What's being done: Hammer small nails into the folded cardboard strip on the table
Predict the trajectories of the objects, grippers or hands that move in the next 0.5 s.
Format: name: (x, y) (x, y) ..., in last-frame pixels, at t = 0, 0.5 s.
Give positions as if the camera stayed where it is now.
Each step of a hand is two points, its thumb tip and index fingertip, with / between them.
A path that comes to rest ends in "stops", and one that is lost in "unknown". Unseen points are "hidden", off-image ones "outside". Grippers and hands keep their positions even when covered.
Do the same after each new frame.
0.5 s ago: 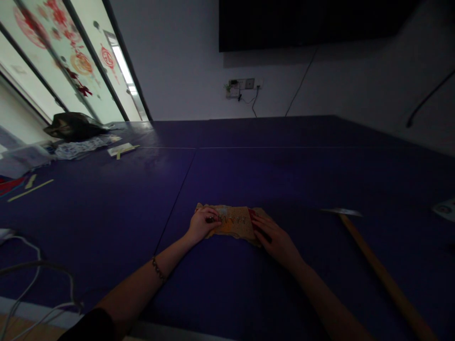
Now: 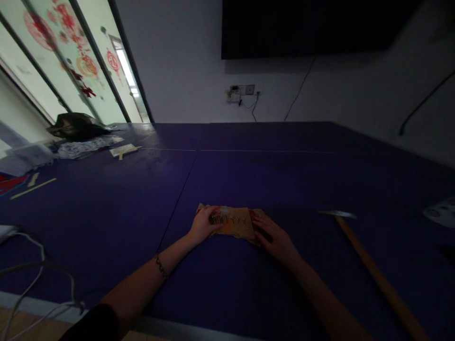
right hand: (257, 233)/(251, 224) (281, 220)/(275, 218)

